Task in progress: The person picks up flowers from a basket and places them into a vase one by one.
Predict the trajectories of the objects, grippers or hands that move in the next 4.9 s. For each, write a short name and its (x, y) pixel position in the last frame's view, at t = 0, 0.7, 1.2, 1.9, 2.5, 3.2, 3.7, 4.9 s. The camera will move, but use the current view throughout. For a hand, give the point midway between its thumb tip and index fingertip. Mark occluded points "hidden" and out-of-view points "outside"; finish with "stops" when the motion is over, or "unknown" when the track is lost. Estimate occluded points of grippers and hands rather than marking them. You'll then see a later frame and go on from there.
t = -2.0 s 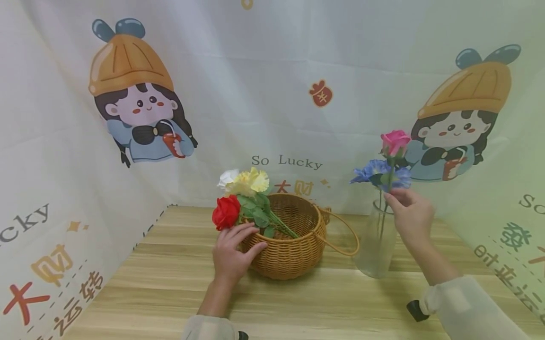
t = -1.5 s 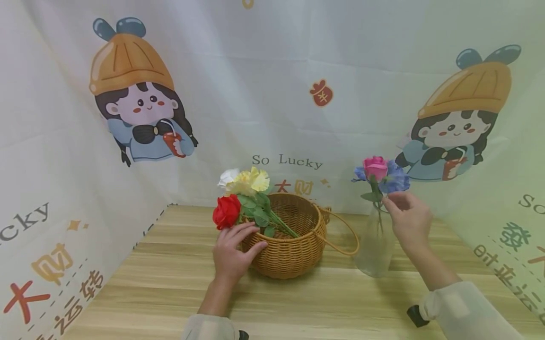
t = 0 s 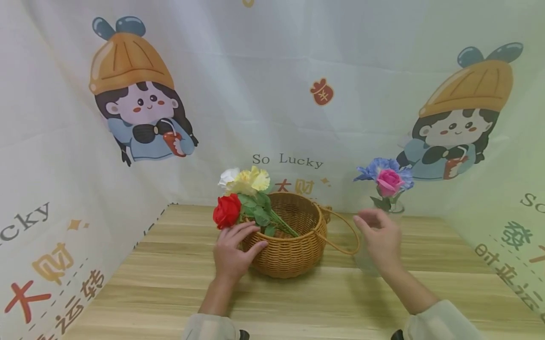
white rose: (229, 178) (229, 178) (229, 178) (229, 178) (229, 178) (229, 178) (225, 176) (232, 163)
right hand: (344, 212) (314, 206) (292, 201) (274, 191) (272, 194) (270, 199) (269, 199) (269, 205)

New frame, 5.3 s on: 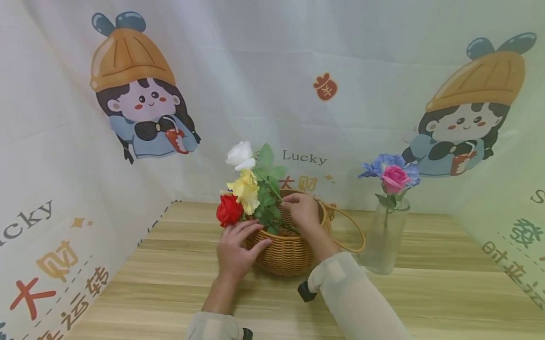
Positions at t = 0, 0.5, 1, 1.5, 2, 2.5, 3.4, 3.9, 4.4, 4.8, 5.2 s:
white rose: (241, 155) (264, 138) (277, 122) (311, 102) (338, 82) (378, 69) (475, 60) (528, 49) (534, 58) (488, 78) (466, 96)
right hand: (275, 200) (279, 194) (280, 188) (296, 176) (313, 167) (336, 166) (392, 164) (426, 154) (430, 151) (415, 162) (406, 173)

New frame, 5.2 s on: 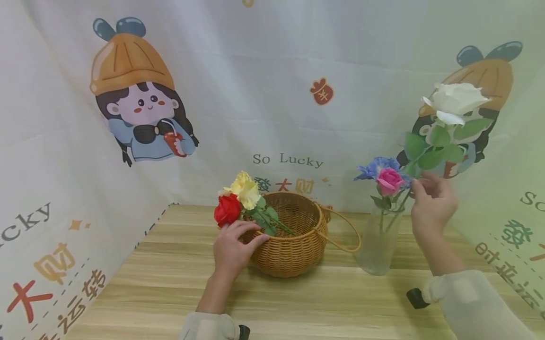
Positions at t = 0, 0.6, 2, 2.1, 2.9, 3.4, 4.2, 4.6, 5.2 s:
white rose: (456, 101) (449, 111) (426, 162) stops
right hand: (401, 175) (396, 182) (390, 204) (389, 205) (364, 214) (337, 212) (300, 201) (284, 196) (266, 192)

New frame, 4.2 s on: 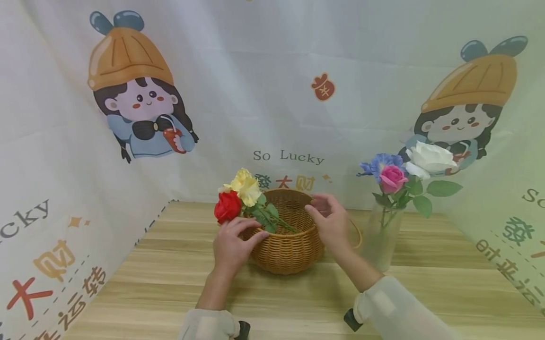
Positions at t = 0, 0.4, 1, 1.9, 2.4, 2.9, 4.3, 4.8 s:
yellow flower: (244, 187) (244, 187) (244, 187) (244, 187) (244, 187) (246, 185) (259, 176) (270, 168)
right hand: (300, 199) (284, 193) (266, 189) (258, 204) (256, 209) (254, 210) (268, 200) (270, 196)

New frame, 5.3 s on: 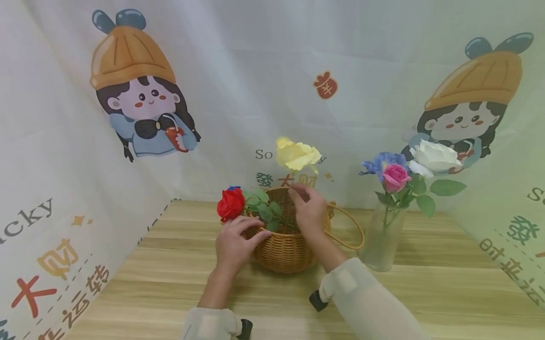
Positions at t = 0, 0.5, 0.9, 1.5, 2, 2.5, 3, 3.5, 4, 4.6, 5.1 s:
yellow flower: (297, 154) (326, 138) (365, 124) (407, 129) (450, 128) (508, 115) (533, 117) (538, 121) (518, 132) (476, 146) (450, 160)
right hand: (282, 187) (302, 172) (328, 161) (357, 164) (393, 163) (435, 153) (453, 152) (466, 156) (444, 163) (415, 174) (399, 184)

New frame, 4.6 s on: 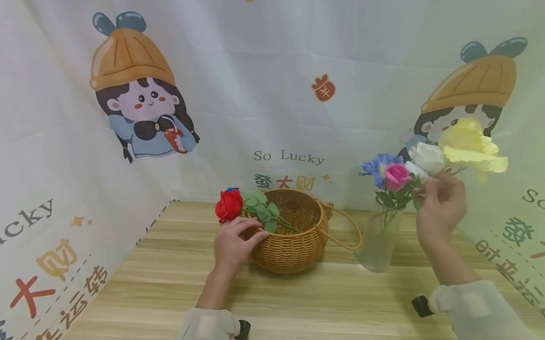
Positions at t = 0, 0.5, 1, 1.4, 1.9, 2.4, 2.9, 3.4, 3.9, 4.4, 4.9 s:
yellow flower: (471, 148) (446, 161) (430, 167) (431, 172) (425, 188) stops
right hand: (412, 175) (397, 186) (390, 194) (387, 198) (387, 204) (376, 214) (364, 215) (340, 213) (310, 202) (289, 190) (273, 188)

